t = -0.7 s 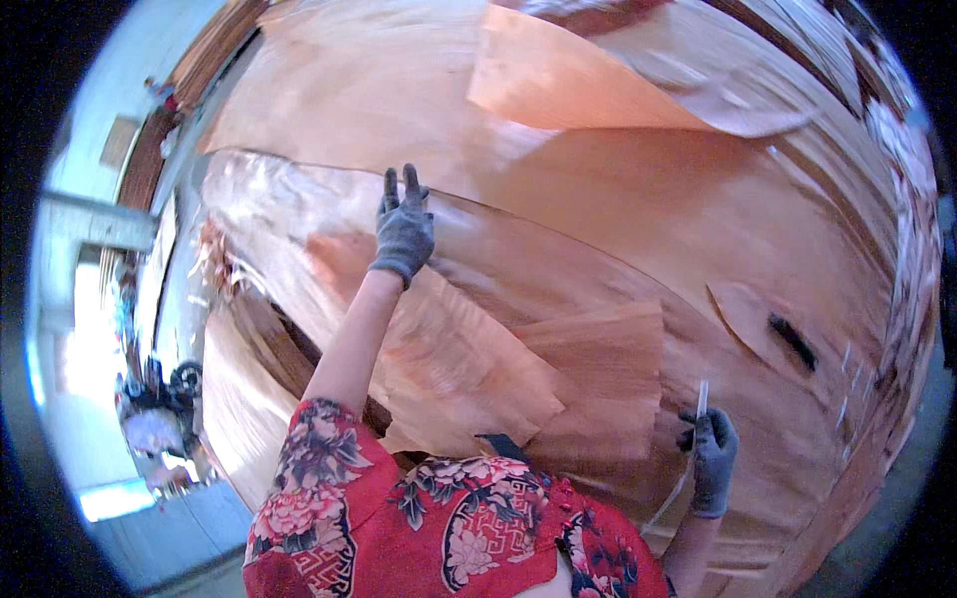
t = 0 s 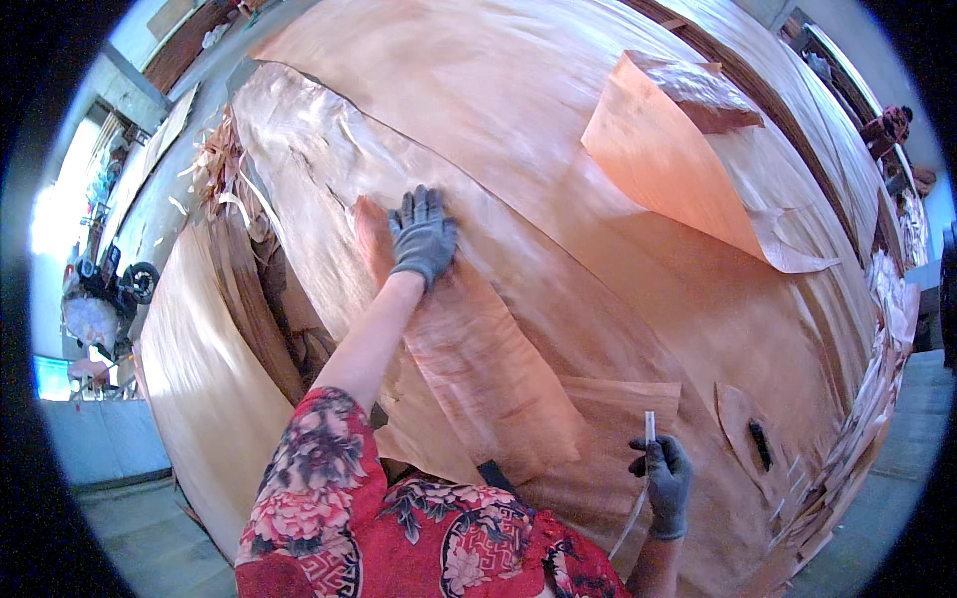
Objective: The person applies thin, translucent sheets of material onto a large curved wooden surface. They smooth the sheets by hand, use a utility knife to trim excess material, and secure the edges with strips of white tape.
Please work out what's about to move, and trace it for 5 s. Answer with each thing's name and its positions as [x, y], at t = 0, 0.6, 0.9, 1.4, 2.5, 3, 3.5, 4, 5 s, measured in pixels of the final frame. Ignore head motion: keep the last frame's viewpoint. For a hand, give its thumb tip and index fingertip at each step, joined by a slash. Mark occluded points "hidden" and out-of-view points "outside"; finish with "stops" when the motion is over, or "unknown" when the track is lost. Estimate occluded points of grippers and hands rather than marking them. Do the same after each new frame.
white tape strip: [650, 456] [634, 349] [646, 334] [660, 323] [663, 359] [702, 478] [690, 443] [686, 429] [699, 493]
left hand: [449, 223]/[432, 190] [478, 206]/[460, 174] [497, 219]/[466, 181] [564, 276]/[561, 223] [606, 248]/[597, 194] [657, 291]/[667, 238] [710, 373]/[737, 308] [718, 377]/[745, 324] [712, 455]/[744, 443]
right hand: [655, 443]/[644, 446] [622, 302]/[615, 310] [618, 276]/[614, 293] [616, 276]/[619, 284] [616, 315]/[617, 321] [728, 459]/[710, 464] [719, 388]/[705, 392] [683, 445]/[668, 454] [735, 454]/[726, 470]

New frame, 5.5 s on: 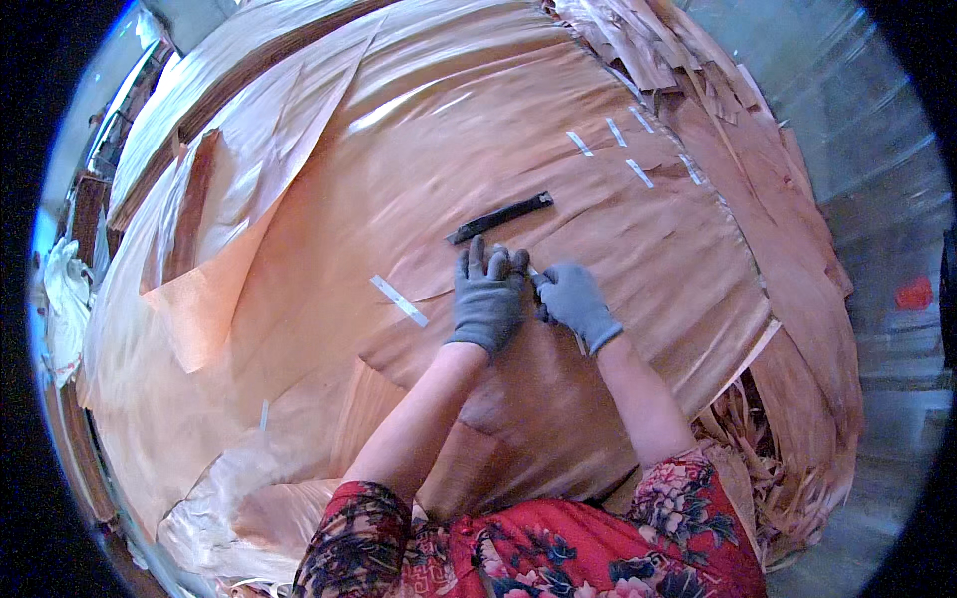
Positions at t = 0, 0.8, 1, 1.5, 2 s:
white tape strip: [565, 320] [622, 220] [624, 217] [603, 206] [484, 190]
left hand: [518, 280]/[525, 253] [593, 222]/[604, 183] [603, 224]/[611, 203] [560, 206]/[566, 159] [470, 189]/[395, 148]
right hand: [534, 285]/[538, 296] [603, 204]/[621, 215] [616, 217]/[629, 224] [611, 226]/[605, 228] [478, 195]/[506, 195]

